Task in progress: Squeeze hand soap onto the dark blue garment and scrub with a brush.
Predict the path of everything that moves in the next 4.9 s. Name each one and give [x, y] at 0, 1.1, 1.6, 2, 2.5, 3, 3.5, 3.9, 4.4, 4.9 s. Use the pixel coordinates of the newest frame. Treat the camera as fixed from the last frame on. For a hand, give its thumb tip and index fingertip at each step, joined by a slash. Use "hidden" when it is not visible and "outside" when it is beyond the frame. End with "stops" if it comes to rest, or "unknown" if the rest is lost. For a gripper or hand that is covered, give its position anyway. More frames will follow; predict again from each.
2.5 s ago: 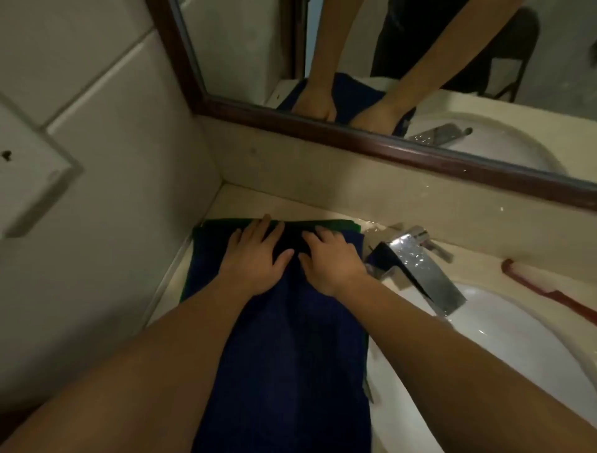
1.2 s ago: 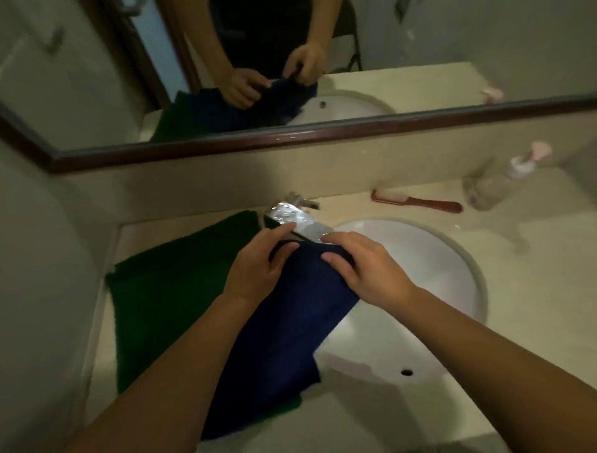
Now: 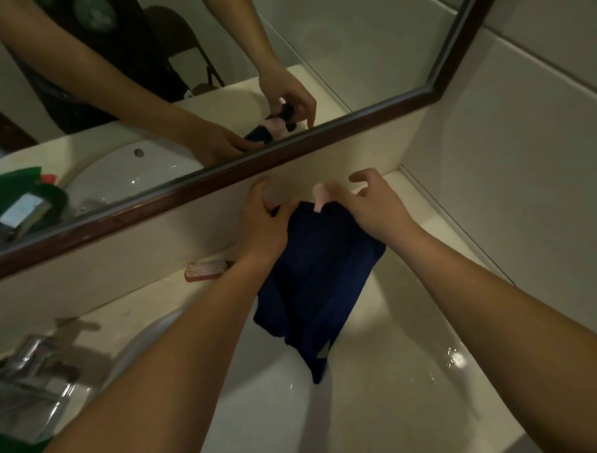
dark blue garment: [317, 276] [316, 275] [318, 275] [316, 278] [254, 365] [190, 443] [212, 400] [218, 394] [211, 401] [210, 398]
red scrub brush: [219, 270] [219, 270] [219, 270] [219, 270] [219, 270] [219, 270] [219, 270] [237, 266] [227, 311] [213, 393]
left hand: [292, 196]/[270, 176] [297, 188]/[281, 170] [296, 191]/[281, 173] [290, 200]/[275, 183] [215, 311]/[199, 281] [145, 365]/[134, 341] [189, 341]/[179, 328] [209, 320]/[200, 306] [183, 353]/[179, 336] [212, 407]/[185, 379]
right hand: [328, 179]/[348, 175] [314, 188]/[357, 169] [314, 190]/[359, 162] [330, 178]/[366, 165] [275, 335]/[296, 279] [196, 361]/[218, 303] [235, 323]/[236, 305] [243, 273]/[249, 263] [236, 322]/[246, 316] [223, 394]/[215, 367]

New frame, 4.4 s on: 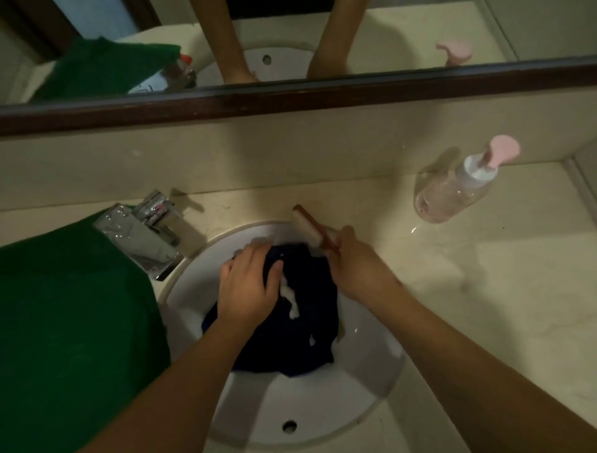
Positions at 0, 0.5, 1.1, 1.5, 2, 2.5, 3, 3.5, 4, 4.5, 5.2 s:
dark blue garment: [283, 316] [269, 313] [266, 320] [269, 323] [270, 321] [274, 322] [271, 319] stops
red scrub brush: [326, 241] [276, 310] [302, 310] [306, 306] [288, 319] [281, 311] [291, 304] [272, 317] [314, 294] [265, 311] [280, 301]
left hand: [272, 262]/[268, 247] [270, 321]/[250, 287] [245, 305]/[230, 279] [251, 320]/[229, 298] [247, 319]/[226, 296] [252, 321]/[233, 301] [242, 303]/[228, 279] [242, 312]/[229, 288] stops
right hand: [327, 255]/[336, 254] [285, 315]/[283, 289] [311, 312]/[311, 289] [315, 311]/[316, 292] [302, 320]/[303, 299] [290, 309]/[293, 294] [293, 311]/[293, 294] [280, 324]/[275, 295] [316, 293]/[318, 277] [274, 314]/[272, 292] [276, 308]/[282, 296]

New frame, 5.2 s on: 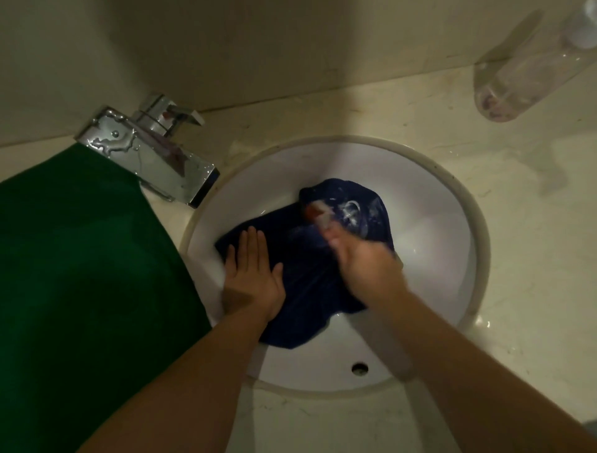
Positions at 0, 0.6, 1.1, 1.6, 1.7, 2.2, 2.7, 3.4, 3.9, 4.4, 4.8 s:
red scrub brush: [334, 232] [369, 226] [317, 253] [407, 259] [403, 239] [323, 262] [382, 239] [382, 255] [327, 264] [333, 263] [358, 240]
left hand: [274, 260]/[251, 231] [275, 261]/[254, 233] [276, 260]/[255, 231] [310, 275]/[298, 245] [311, 276]/[297, 246] [288, 269]/[268, 239] [286, 268]/[263, 236] [286, 269]/[269, 239] stops
right hand: [324, 245]/[322, 234] [357, 225]/[355, 217] [320, 257]/[310, 233] [409, 267]/[400, 241] [399, 239]/[393, 235] [324, 263]/[330, 267] [371, 230]/[374, 239] [379, 253]/[374, 246] [328, 272]/[321, 264] [351, 254]/[347, 252] [363, 238]/[361, 230]

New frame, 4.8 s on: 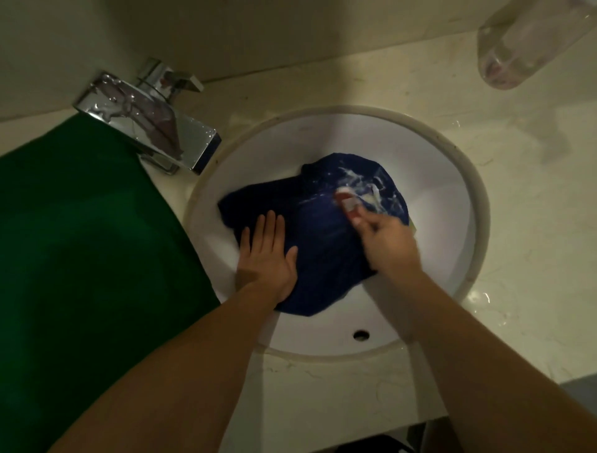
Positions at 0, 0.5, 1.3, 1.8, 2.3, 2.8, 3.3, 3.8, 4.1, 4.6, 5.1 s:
red scrub brush: [359, 215] [374, 197] [368, 192] [307, 220] [365, 201] [361, 194] [309, 218] [346, 220] [350, 184] [361, 188] [316, 229]
left hand: [291, 243]/[274, 213] [292, 244]/[274, 213] [288, 224]/[268, 196] [284, 229]/[260, 205] [284, 228]/[260, 201] [286, 230]/[259, 202] [285, 231]/[257, 205] [287, 239]/[266, 225] [287, 239]/[264, 227] [289, 237]/[258, 207] [287, 236]/[257, 211]
right hand: [364, 212]/[362, 205] [379, 195]/[376, 193] [367, 192]/[364, 180] [322, 214]/[318, 202] [359, 201]/[357, 199] [348, 195]/[344, 185] [313, 220]/[300, 203] [349, 213]/[340, 197] [345, 187]/[338, 172] [352, 195]/[348, 179] [326, 224]/[314, 207]

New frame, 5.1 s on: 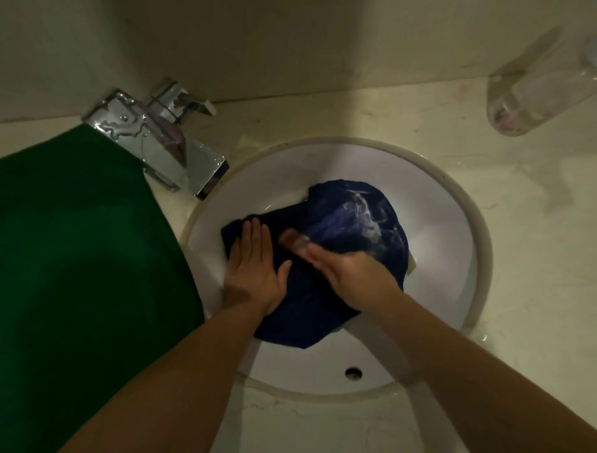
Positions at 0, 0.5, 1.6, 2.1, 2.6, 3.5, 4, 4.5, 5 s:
dark blue garment: [315, 262] [314, 264] [317, 256] [312, 247] [311, 246] [314, 244] [306, 249] [312, 244] [311, 241]
red scrub brush: [314, 256] [391, 236] [380, 245] [359, 243] [366, 226] [343, 251] [382, 232] [329, 260] [369, 224]
left hand: [284, 259]/[256, 230] [279, 258]/[254, 237] [295, 265]/[273, 232] [288, 259]/[266, 233] [288, 261]/[263, 236] [284, 260]/[260, 233] [271, 263]/[251, 232] [285, 265]/[271, 235] [299, 264]/[275, 241]
right hand: [325, 252]/[314, 233] [385, 232]/[384, 232] [379, 242]/[377, 227] [363, 243]/[358, 233] [363, 237]/[357, 219] [356, 250]/[347, 228] [383, 230]/[379, 228] [342, 245]/[346, 240] [369, 225]/[365, 207]

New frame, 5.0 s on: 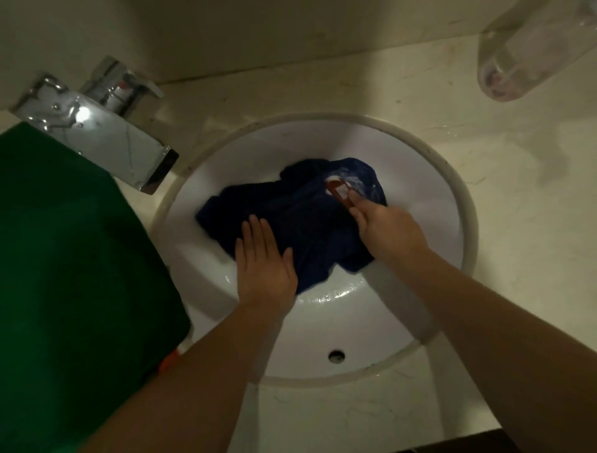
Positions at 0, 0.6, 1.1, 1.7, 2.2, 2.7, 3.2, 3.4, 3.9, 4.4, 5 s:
dark blue garment: [296, 224] [297, 217] [291, 226] [293, 225] [293, 227] [296, 226] [295, 227] [297, 224] [291, 227] [295, 224] [283, 249]
red scrub brush: [354, 205] [300, 253] [357, 233] [301, 272] [369, 228] [301, 249] [363, 213] [286, 247] [358, 209] [354, 216] [348, 229]
left hand: [284, 249]/[258, 226] [270, 243]/[247, 218] [270, 259]/[248, 233] [270, 257]/[248, 226] [270, 258]/[249, 226] [270, 259]/[248, 227] [272, 259]/[250, 227] [272, 259]/[249, 227] [273, 260]/[253, 227] [309, 237]/[294, 210] [305, 230]/[285, 211]
right hand: [353, 206]/[349, 186] [296, 250]/[296, 240] [362, 235]/[357, 226] [320, 272]/[319, 262] [366, 225]/[369, 215] [302, 246]/[304, 235] [361, 214]/[359, 202] [291, 242]/[286, 226] [350, 210]/[348, 195] [356, 219]/[352, 200] [351, 228]/[342, 214]

